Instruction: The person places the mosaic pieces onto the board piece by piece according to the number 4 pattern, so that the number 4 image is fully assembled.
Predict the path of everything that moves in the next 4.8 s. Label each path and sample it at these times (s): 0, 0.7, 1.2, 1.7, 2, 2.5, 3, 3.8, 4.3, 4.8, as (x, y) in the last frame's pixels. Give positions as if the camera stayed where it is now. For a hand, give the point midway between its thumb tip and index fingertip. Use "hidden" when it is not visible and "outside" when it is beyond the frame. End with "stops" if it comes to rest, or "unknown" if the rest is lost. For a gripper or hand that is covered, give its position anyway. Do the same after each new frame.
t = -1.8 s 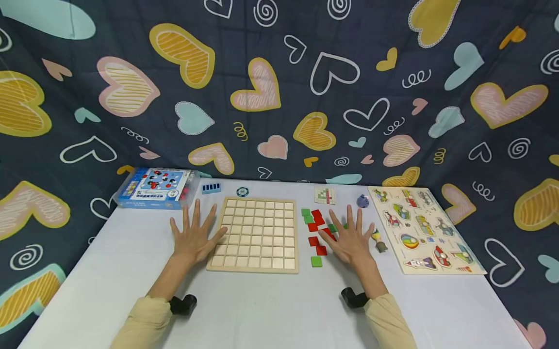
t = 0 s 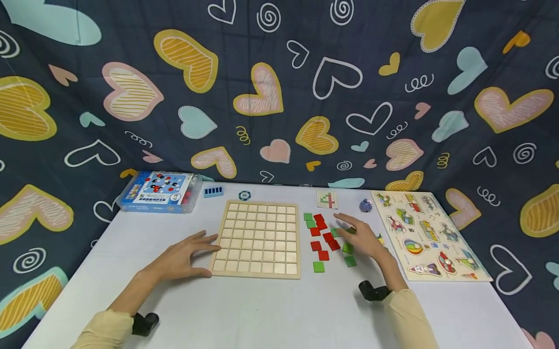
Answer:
light green square tile: (351, 231) (351, 231) (350, 233) (345, 231) (340, 226) (326, 218) (304, 211) (276, 209) stops
right hand: (333, 223) (348, 227) (348, 231) (345, 230) (342, 225) (328, 217) (304, 210) (275, 208) (272, 207) (277, 204)

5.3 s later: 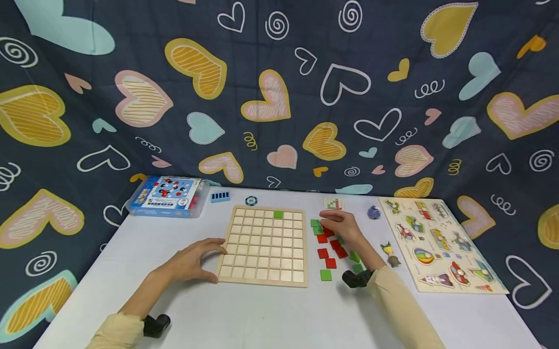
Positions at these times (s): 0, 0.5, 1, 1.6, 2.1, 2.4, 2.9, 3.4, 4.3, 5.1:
green square tile: (357, 269) (357, 269) (357, 269) (353, 270) (349, 262) (335, 251) (301, 231) (280, 222) (273, 222) (268, 222)
right hand: (318, 217) (342, 238) (363, 264) (352, 270) (351, 262) (336, 251) (301, 231) (280, 221) (271, 221) (267, 221)

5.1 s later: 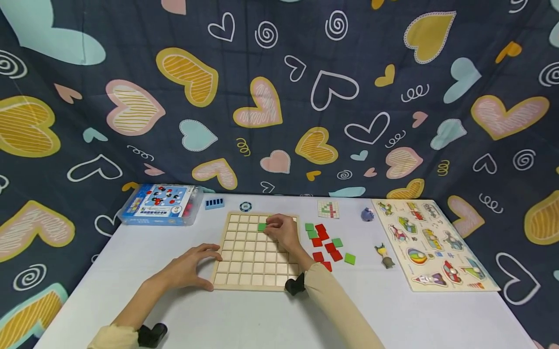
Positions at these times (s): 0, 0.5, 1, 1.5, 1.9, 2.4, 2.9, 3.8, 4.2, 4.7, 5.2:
light green square tile: (350, 258) (350, 258) (350, 258) (350, 258) (348, 259) (347, 257) (335, 252) (282, 235) (261, 234) (253, 235) (250, 235)
right hand: (262, 226) (271, 224) (328, 244) (350, 261) (350, 260) (350, 257) (336, 252) (284, 235) (262, 232) (254, 233) (260, 230)

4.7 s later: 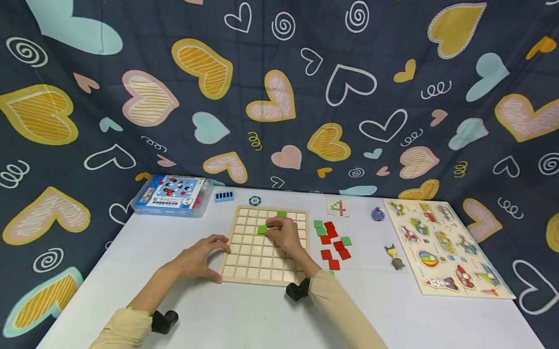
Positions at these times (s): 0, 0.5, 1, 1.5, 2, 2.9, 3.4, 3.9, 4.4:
green square tile: (346, 240) (346, 240) (346, 240) (345, 239) (333, 233) (259, 236) (247, 239) stops
right hand: (263, 228) (269, 226) (346, 237) (346, 239) (333, 233) (260, 235) (248, 240) (248, 241) (254, 238)

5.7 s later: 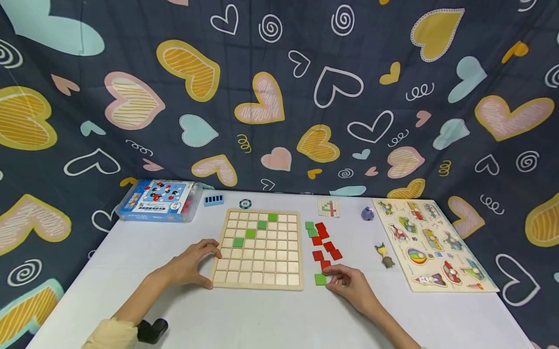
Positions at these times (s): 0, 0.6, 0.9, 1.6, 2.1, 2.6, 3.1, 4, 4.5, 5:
light green square tile: (321, 279) (316, 276) (299, 268) (257, 250) (251, 248) stops
right hand: (321, 279) (316, 275) (300, 267) (257, 249) (251, 246) stops

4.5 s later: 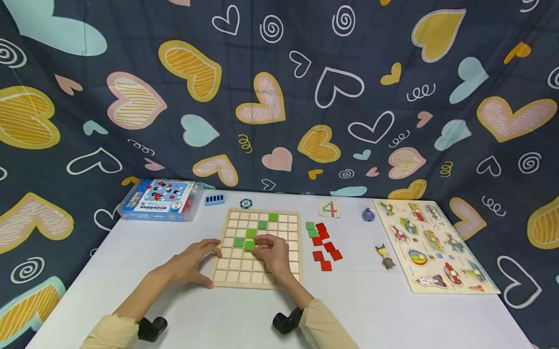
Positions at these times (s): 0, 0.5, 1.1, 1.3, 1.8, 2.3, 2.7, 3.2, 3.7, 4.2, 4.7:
light green square tile: (249, 245) (248, 248) (246, 250) (243, 252) (240, 252) stops
right hand: (249, 245) (249, 247) (245, 250) (242, 251) (239, 251) (237, 253) (236, 254) (236, 253) (237, 252) (237, 250) (242, 247)

